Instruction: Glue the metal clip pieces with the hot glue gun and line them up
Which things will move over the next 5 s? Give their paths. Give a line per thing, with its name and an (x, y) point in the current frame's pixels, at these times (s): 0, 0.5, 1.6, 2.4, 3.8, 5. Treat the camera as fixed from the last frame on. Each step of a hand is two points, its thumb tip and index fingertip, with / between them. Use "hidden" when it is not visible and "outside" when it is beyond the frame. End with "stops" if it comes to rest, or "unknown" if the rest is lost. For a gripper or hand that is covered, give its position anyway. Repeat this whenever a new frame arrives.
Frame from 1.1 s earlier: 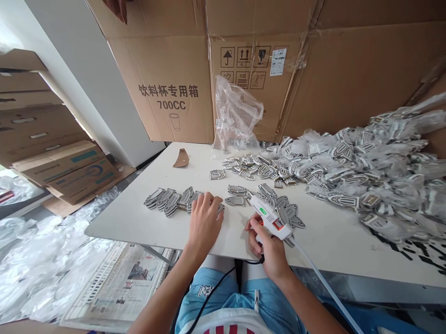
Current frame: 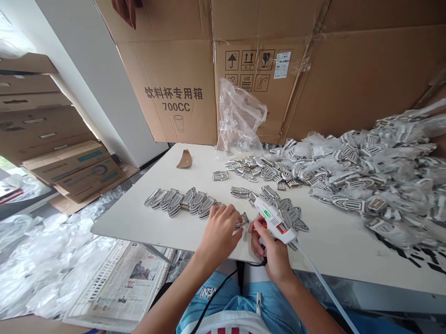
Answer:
white hot glue gun: (274, 221) (275, 220) (264, 225) (264, 224) (266, 226) (260, 225)
pointed metal clip piece: (242, 221) (238, 218) (232, 210) (231, 209) (223, 197) (228, 203)
left hand: (240, 227)/(242, 224) (240, 217)/(241, 207) (236, 207)/(231, 197) (234, 207)/(230, 197) (225, 201)/(219, 192) (230, 208)/(227, 201)
right hand: (256, 221)/(255, 230) (256, 221)/(256, 230) (247, 228)/(246, 243) (247, 228)/(246, 239) (248, 229)/(245, 240) (244, 227)/(242, 237)

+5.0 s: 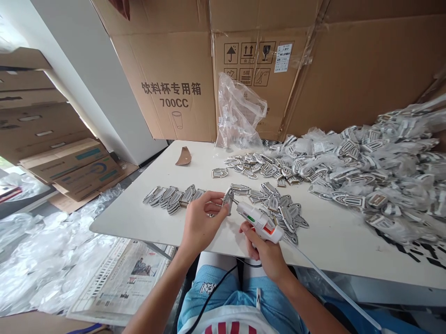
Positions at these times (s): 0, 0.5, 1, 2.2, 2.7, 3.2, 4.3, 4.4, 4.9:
white hot glue gun: (260, 222) (262, 221) (267, 217) (269, 217) (276, 217) (275, 216) (269, 220) stops
pointed metal clip piece: (228, 200) (219, 197) (208, 195) (220, 205) (222, 205) hidden hidden hidden hidden
pointed metal clip piece: hidden hidden hidden (240, 189) (240, 189) (242, 188) (231, 194) (231, 196) (235, 199)
left hand: (229, 205)/(226, 199) (222, 199)/(217, 196) (214, 195)/(209, 182) (221, 206)/(217, 205) (230, 205)/(227, 199) (237, 185)/(240, 182) (234, 198)/(230, 195) (234, 199)/(231, 196) (239, 205)/(235, 201)
right hand: (244, 224)/(242, 234) (245, 225)/(243, 235) (249, 221)/(249, 231) (251, 220)/(251, 231) (257, 215)/(257, 225) (256, 215)/(257, 225) (251, 222)/(248, 234) stops

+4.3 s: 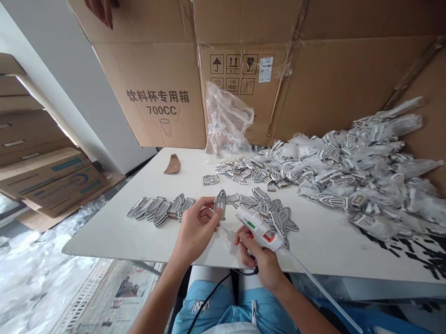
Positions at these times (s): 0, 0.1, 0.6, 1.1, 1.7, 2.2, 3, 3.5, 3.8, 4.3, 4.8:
pointed metal clip piece: (220, 204) (221, 206) (225, 210) (223, 211) (218, 209) (206, 199) (210, 208) (219, 216) stops
left hand: (224, 208)/(221, 204) (224, 209)/(221, 205) (229, 215)/(225, 210) (227, 217)/(224, 212) (216, 214)/(221, 211) (213, 204)/(207, 201) (217, 209)/(211, 201) (220, 212)/(216, 205) (223, 213)/(220, 207) (222, 216)/(219, 209) (220, 214)/(216, 209)
right hand: (242, 232)/(240, 245) (241, 234)/(239, 247) (240, 234)/(238, 247) (240, 234)/(237, 240) (236, 232)/(236, 236) (239, 239)/(238, 250) stops

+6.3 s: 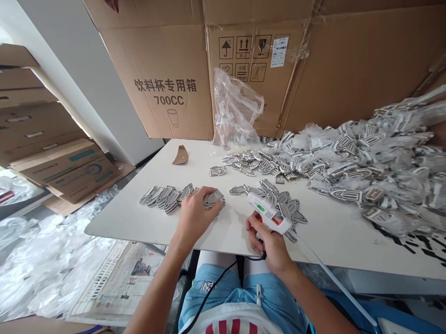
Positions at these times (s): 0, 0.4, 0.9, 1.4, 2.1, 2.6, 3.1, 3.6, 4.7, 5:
pointed metal clip piece: (238, 190) (238, 190) (238, 190) (243, 188) (229, 185) (233, 192) (233, 194) (234, 195) (236, 190) (238, 187)
left hand: (218, 201)/(217, 194) (220, 201)/(220, 200) (223, 203)/(218, 196) (240, 191)/(238, 187) (230, 189)/(223, 190) (233, 195)/(227, 193) (235, 198)/(228, 199) (236, 198)/(229, 200) (232, 198)/(231, 198) (233, 196)/(233, 194)
right hand: (251, 217)/(252, 229) (251, 216)/(252, 229) (251, 216)/(253, 228) (257, 212)/(258, 219) (254, 214)/(253, 226) (250, 218)/(246, 230) (249, 219)/(245, 231) (248, 219)/(245, 232) (250, 214)/(247, 225) (251, 214)/(250, 222)

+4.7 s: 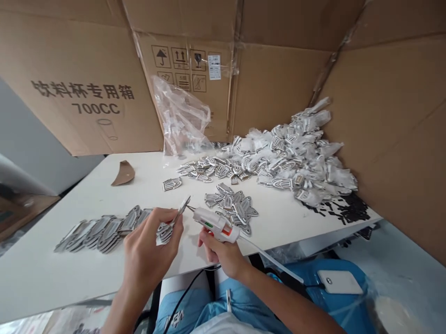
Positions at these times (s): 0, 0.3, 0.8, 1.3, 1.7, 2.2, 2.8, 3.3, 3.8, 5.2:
pointed metal clip piece: (180, 212) (183, 207) (171, 201) (177, 213) (181, 214) (183, 217) (184, 220) (183, 219) (178, 221) (139, 198)
left hand: (180, 220)/(178, 220) (181, 217)/(180, 215) (180, 207)/(163, 192) (184, 211)/(170, 208) (186, 213)/(179, 206) (187, 214)/(181, 211) (189, 216)/(182, 211) (188, 217)/(181, 213) (183, 221)/(185, 220) (158, 195)/(156, 197)

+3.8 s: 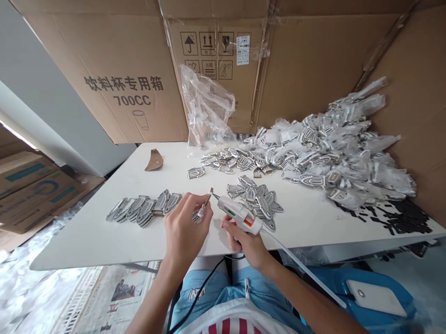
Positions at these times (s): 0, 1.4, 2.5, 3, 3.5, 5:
pointed metal clip piece: (204, 204) (168, 181) (178, 197) (178, 196) hidden hidden
left hand: (209, 205)/(210, 205) (184, 180)/(181, 181) (177, 204)/(183, 196) (181, 200)/(183, 201) (183, 191)/(183, 192) (190, 187)/(190, 189)

